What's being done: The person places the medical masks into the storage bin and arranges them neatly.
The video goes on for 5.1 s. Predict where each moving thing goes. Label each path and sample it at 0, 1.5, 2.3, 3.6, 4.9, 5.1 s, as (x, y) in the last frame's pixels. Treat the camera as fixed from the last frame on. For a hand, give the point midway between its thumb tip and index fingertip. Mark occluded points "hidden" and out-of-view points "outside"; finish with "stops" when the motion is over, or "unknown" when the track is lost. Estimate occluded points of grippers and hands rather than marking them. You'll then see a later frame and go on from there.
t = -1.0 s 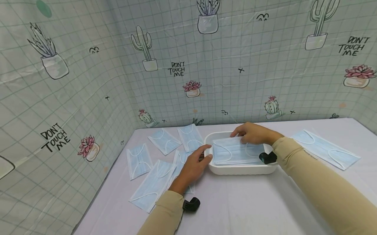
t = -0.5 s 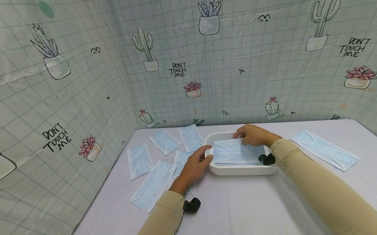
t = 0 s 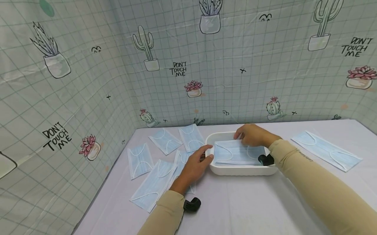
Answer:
right hand: (241, 141) (249, 128) (282, 132) (325, 138) (349, 150) (347, 153)

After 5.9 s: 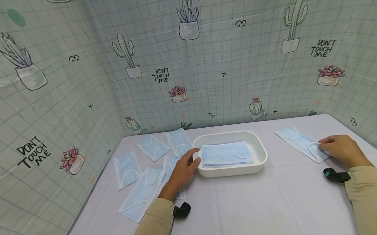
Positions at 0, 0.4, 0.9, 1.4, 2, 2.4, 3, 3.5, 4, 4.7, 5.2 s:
light blue medical mask: (303, 144) (302, 143) (303, 143) (303, 143) (304, 142) (304, 142) (304, 141) (304, 136) (300, 133) (292, 128) (287, 127)
right hand: (321, 144) (319, 140) (318, 139) (316, 141) (318, 138) (319, 137) (320, 135) (320, 131) (314, 128) (300, 122) (293, 120)

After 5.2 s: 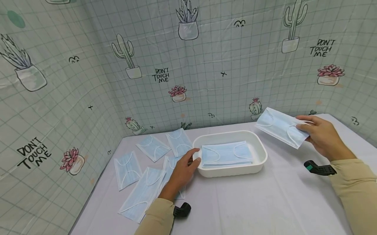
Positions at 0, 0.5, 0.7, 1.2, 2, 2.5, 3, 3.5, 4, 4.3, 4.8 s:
light blue medical mask: (283, 127) (277, 125) (273, 126) (262, 128) (242, 134) (237, 139) (229, 144) (226, 148) (226, 149) (227, 153) (227, 153)
right hand: (292, 120) (287, 118) (284, 119) (272, 120) (250, 122) (242, 126) (234, 130) (230, 135) (231, 136) (231, 136) (230, 140)

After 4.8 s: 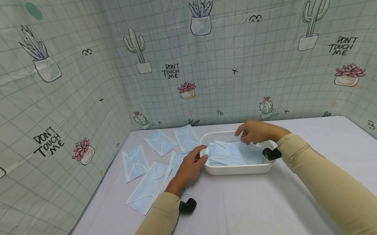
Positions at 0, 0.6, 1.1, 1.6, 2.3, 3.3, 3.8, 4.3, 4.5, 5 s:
right hand: (239, 139) (246, 144) (245, 143) (239, 138) (239, 133) (265, 129) (270, 138) (265, 141) stops

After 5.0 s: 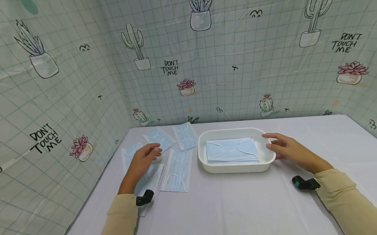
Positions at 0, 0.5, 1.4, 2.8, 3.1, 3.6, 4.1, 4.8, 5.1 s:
light blue medical mask: (148, 185) (148, 185) (145, 189) (144, 180) (144, 181) (147, 180) (147, 175) (152, 164) (161, 160)
left hand: (161, 147) (147, 156) (144, 171) (144, 160) (145, 160) (149, 169) (148, 167) (152, 157) (163, 153)

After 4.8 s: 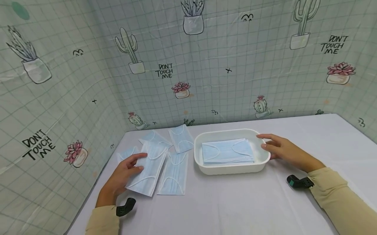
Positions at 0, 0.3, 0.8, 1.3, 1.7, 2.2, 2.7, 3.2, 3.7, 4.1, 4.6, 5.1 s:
light blue medical mask: (147, 168) (157, 163) (172, 154) (179, 145) (186, 139) (196, 135) (203, 135) (212, 136) (217, 140) (221, 145) (222, 147) (226, 151)
left hand: (148, 160) (159, 156) (172, 149) (181, 140) (188, 135) (198, 131) (204, 130) (213, 130) (219, 134) (223, 138) (224, 134) (226, 139)

